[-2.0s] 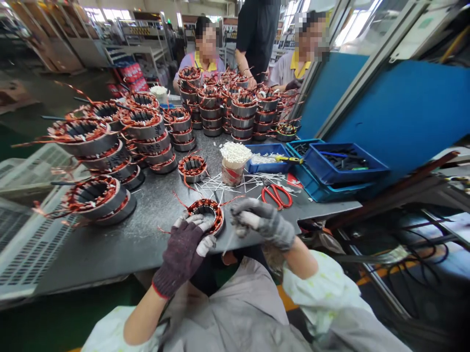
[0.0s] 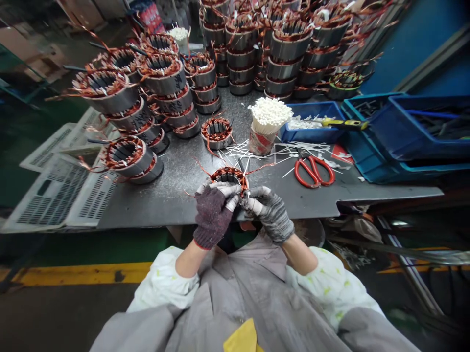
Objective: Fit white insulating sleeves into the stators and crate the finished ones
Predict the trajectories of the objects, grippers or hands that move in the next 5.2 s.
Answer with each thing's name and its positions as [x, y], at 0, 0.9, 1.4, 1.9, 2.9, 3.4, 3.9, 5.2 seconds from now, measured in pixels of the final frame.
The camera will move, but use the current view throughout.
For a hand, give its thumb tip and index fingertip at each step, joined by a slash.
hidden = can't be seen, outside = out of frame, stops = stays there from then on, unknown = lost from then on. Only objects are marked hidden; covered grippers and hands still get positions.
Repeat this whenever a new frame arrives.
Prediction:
copper-wound stator: [228, 186] [228, 182] [226, 181] [236, 193] [231, 195] [229, 185] stops
white insulating sleeve: [243, 198] [251, 193] [258, 166] [242, 185] [261, 171] [257, 161] stops
left hand: [236, 196]/[238, 189] [235, 197]/[239, 192] [218, 204]/[228, 199] [225, 211]/[237, 203] [229, 213]/[240, 203] [228, 203]/[238, 197] [231, 200]/[238, 193] [237, 197]/[240, 193]
right hand: [245, 202]/[248, 200] [263, 181]/[257, 194] [242, 192]/[238, 201] [252, 194]/[242, 190] [283, 109]/[284, 112] [281, 111]/[282, 105] unknown

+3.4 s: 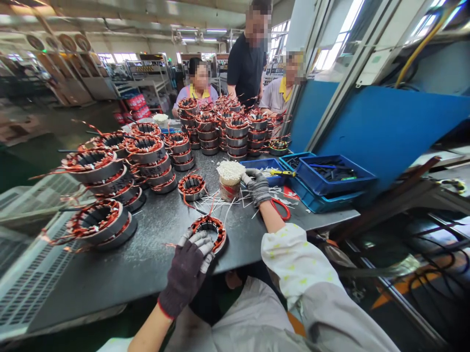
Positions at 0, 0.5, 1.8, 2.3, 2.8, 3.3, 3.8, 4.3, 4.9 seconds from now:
white insulating sleeve: hidden hidden [223, 246] [221, 245] [223, 248] [223, 246] [225, 248] [238, 259] [230, 245]
left hand: [207, 255]/[215, 247] [210, 251]/[216, 243] [215, 246]/[218, 242] [217, 249]/[219, 243] [217, 251]/[220, 243] [218, 250]/[220, 242] [219, 253]/[223, 244] [219, 249]/[219, 240] [199, 260]/[206, 244]

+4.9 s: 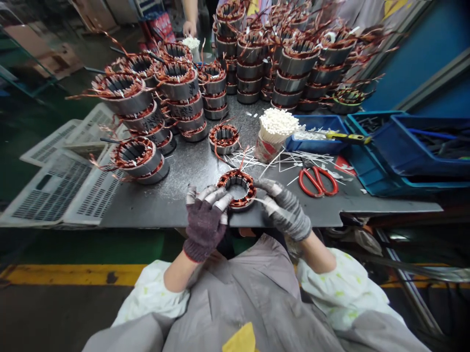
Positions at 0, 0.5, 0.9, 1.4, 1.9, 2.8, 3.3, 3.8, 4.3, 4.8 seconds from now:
white insulating sleeve: [270, 163] [262, 154] [243, 151] [236, 143] [238, 147] [236, 144] [236, 145] [239, 146] [242, 148] [240, 157]
white insulating sleeve: [261, 201] [279, 188] [275, 170] [268, 157] [268, 158] [267, 155] [268, 157] [268, 157] [270, 163] [268, 161]
white insulating sleeve: hidden hidden hidden [278, 180] [258, 211] [247, 199] [248, 198] [266, 200] [246, 205] [257, 199]
left hand: [226, 208]/[235, 195] [229, 210]/[235, 203] [235, 206]/[239, 201] [238, 202]/[241, 195] [238, 203]/[240, 195] [241, 196]/[238, 181] [244, 199]/[247, 193] [245, 198]/[245, 193] [237, 202]/[239, 199] unknown
right hand: [256, 196]/[246, 185] [245, 193]/[240, 195] [300, 135]/[291, 139] [308, 173]/[310, 172] [281, 245]/[268, 243] [254, 206]/[249, 202] [250, 200]/[249, 200] [285, 181]/[272, 186] [254, 203]/[248, 209] [308, 171]/[317, 174]

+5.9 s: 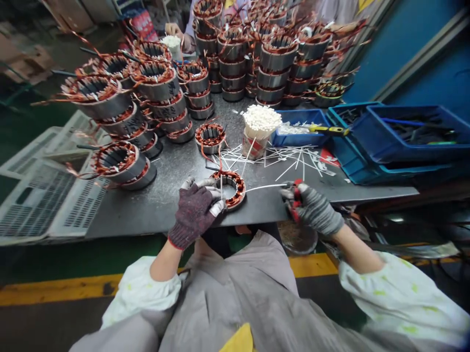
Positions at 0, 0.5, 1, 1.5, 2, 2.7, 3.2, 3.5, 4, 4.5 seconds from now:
copper-wound stator: [226, 191] [225, 189] [223, 192] [223, 194] [221, 194] [94, 149] stops
copper-wound stator: [210, 138] [210, 138] [210, 138] [210, 138] [210, 138] [210, 138] [210, 135] [221, 181] [227, 190] [223, 189]
red-handled scissors: [293, 198] [259, 203] [261, 197] [276, 189] [291, 181] [299, 179] stops
white insulating sleeve: [221, 176] [219, 177] [220, 190] [220, 190] hidden hidden hidden hidden hidden hidden
white insulating sleeve: [264, 187] [247, 189] hidden hidden hidden hidden hidden hidden hidden hidden
left hand: [222, 201]/[222, 200] [218, 202]/[219, 203] [222, 206]/[222, 205] [210, 197]/[215, 193] [240, 214]/[232, 200] [125, 157]/[113, 150] [222, 146]/[215, 142] [233, 194]/[224, 193] [220, 215]/[230, 204] [219, 225]/[229, 217]
right hand: [282, 203]/[281, 193] [252, 212]/[255, 193] [252, 198]/[265, 189] unknown

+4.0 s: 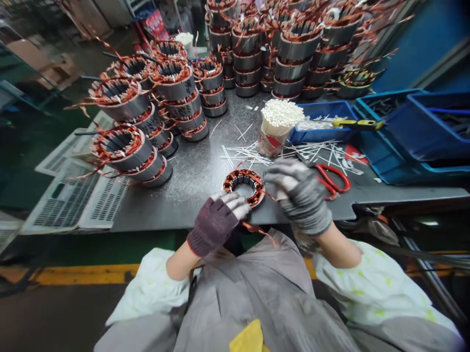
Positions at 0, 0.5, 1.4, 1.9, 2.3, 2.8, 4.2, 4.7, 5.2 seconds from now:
white insulating sleeve: hidden hidden hidden [263, 210] [260, 211] [252, 202] [254, 203] [252, 199] [255, 199]
left hand: [237, 214]/[247, 203] [236, 225]/[247, 216] [243, 206]/[248, 195] [242, 204]/[246, 193] [244, 202]/[245, 192] [242, 193]/[237, 181] [249, 207]/[251, 196] [248, 205]/[252, 194] [253, 203]/[253, 197]
right hand: [271, 187]/[260, 177] [242, 208]/[239, 202] unknown

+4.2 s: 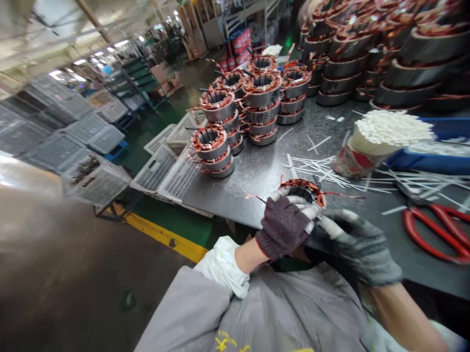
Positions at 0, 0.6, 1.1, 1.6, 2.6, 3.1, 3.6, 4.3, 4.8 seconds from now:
copper-wound stator: [301, 198] [301, 196] [301, 197] [301, 195] [308, 206] [299, 204] [298, 196] stops
white insulating sleeve: [316, 219] [316, 214] [320, 215] [339, 231] [355, 200] [336, 181] [333, 171] [337, 171] [337, 170]
white insulating sleeve: hidden hidden hidden hidden hidden hidden [438, 151] [315, 219] [312, 214]
left hand: [311, 221]/[316, 210] [312, 219]/[319, 208] [317, 218]/[318, 212] [314, 215]/[317, 209] [304, 222]/[303, 218] [297, 225]/[314, 220] [298, 215]/[309, 207] [304, 207]/[305, 198] [306, 214]/[314, 208]

